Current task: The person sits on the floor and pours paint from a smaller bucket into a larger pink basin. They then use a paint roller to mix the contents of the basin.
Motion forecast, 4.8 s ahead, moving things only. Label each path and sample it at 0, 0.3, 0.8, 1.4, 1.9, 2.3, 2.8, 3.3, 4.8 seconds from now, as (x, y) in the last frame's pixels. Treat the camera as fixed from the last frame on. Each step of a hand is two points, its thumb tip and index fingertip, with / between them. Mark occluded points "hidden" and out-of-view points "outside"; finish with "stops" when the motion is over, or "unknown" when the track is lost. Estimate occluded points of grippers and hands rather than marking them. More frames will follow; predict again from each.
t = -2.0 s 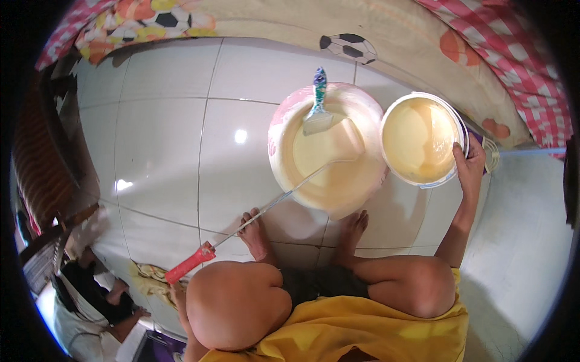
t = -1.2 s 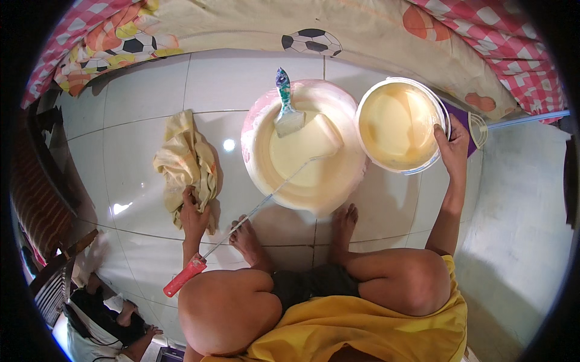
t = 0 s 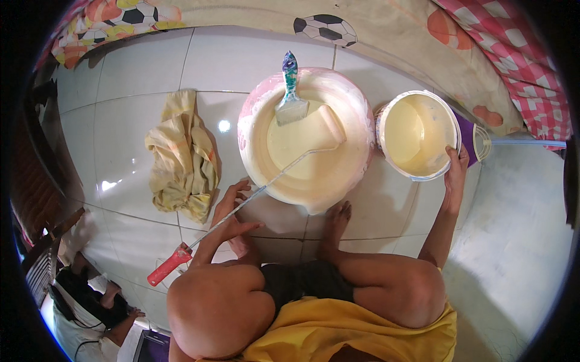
small printed paint bucket: (418, 135) (418, 139) (412, 135) (413, 150) (426, 158) (431, 169) stops
stained yellowish rag: (182, 158) (182, 158) (186, 155) (87, 213) outside (424, 103) (424, 129) (433, 133) (407, 160)
left hand: (259, 224)/(246, 181) (219, 198)/(198, 177) (185, 194)/(171, 182) (100, 227)/(96, 218) (204, 121)/(212, 73) (417, 115)/(412, 96) (416, 141)/(416, 119) (420, 161)/(441, 140) (402, 201)/(417, 187)
right hand: (448, 147)/(447, 136) (445, 151)/(445, 142) (440, 147)/(439, 137) (444, 166)/(441, 157) (450, 180)/(447, 172) (451, 191)/(448, 184) stops

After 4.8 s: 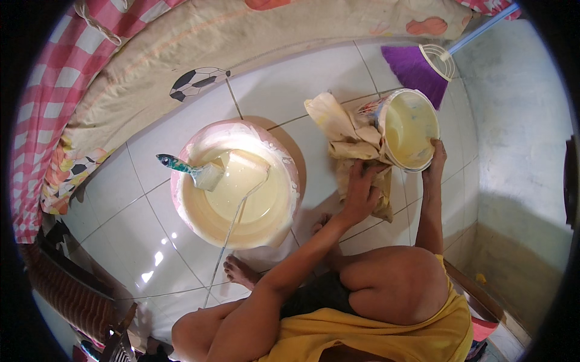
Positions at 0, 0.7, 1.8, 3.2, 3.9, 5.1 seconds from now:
small printed paint bucket: (404, 129) (414, 120) (371, 99) stops
stained yellowish rag: (352, 145) (323, 115) (319, 102) stops
paint roller with red handle: (229, 233) (229, 233) (229, 233) (229, 233) (229, 233) (209, 235)
left hand: (372, 188)/(380, 165) (321, 143)/(298, 130) (356, 141)/(319, 117) (221, 318)/(232, 302) (219, 249)/(213, 236) (209, 235)/(203, 217)
right hand: (433, 139)/(428, 137) (448, 143)/(445, 135) (421, 107)/(408, 105) (314, 226)/(317, 218) (320, 162)/(314, 161) (318, 167)/(314, 168)

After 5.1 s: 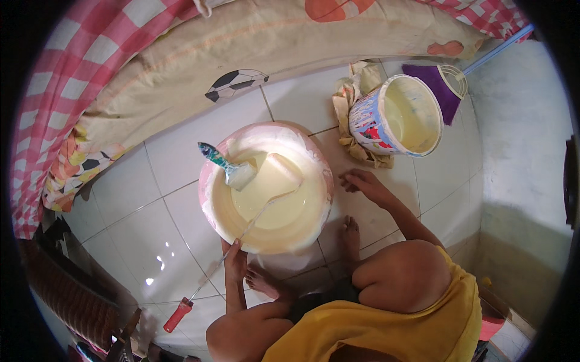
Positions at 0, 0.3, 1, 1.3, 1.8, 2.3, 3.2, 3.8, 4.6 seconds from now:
left hand: (237, 241)/(227, 222) (238, 240)/(227, 222) (238, 241)/(229, 221) (238, 242)/(229, 222) (238, 241)/(231, 222) (237, 240)/(234, 223) (236, 241)/(227, 223) (241, 252)/(230, 232) (236, 239)/(225, 224)
right hand: (347, 175)/(340, 177) (360, 180)/(357, 171) (324, 179)/(319, 152) (318, 199)/(305, 175) (334, 216)/(317, 184) (353, 207)/(342, 180) (363, 174)/(372, 170) (363, 171)/(366, 166) (354, 173)/(355, 172)

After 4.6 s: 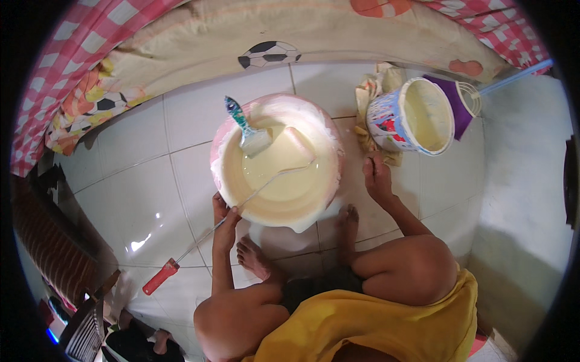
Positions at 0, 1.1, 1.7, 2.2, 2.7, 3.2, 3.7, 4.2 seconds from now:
small printed paint bucket: (411, 118) (407, 115) (393, 131) (364, 141) (354, 145) (356, 143) (369, 136) (369, 135)
large pink basin: (277, 161) (291, 152) stops
left hand: (237, 206)/(229, 190) (256, 194)/(248, 174) (275, 210)/(264, 186) stops
right hand: (365, 162)/(365, 162) (444, 123)/(440, 116) (433, 122)/(437, 111) (407, 121)/(412, 124) (396, 125)/(397, 114) (398, 127)/(398, 116) (413, 123)/(411, 111) (410, 120)/(413, 112)

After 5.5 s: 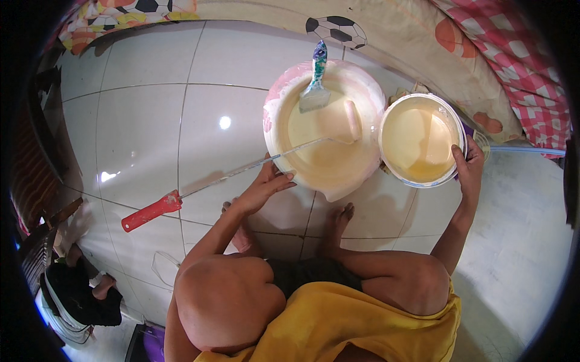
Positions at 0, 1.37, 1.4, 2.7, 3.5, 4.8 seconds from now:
small printed paint bucket: (422, 140) (421, 141) (421, 141) (430, 147) (433, 152) (430, 145)
left hand: (291, 174)/(282, 150) (290, 173)/(283, 150) (290, 174)/(283, 150) (288, 170)/(279, 147) (287, 170)/(280, 147) (280, 164)/(279, 149)
right hand: (454, 146)/(454, 135) (452, 145)/(452, 136) (452, 145)/(452, 136) (460, 158)/(460, 146) (464, 162)/(464, 150) (462, 157)/(456, 150)

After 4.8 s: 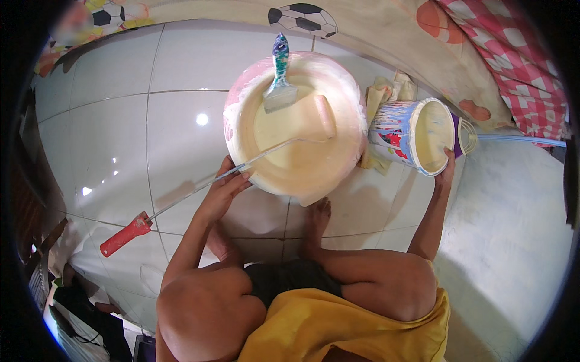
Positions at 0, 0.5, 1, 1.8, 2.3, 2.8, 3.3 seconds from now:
left hand: (248, 172)/(246, 154) (244, 172)/(244, 155) (246, 174)/(245, 157) (246, 174)/(245, 156) (245, 172)/(244, 158) (246, 151)/(245, 138) (257, 155)/(246, 130)
right hand: (447, 148)/(441, 140) (444, 190)/(438, 179) (341, 158)/(370, 134) (343, 197)/(348, 158) (352, 203)/(359, 173) (375, 165)/(382, 166) (371, 163)/(366, 161)

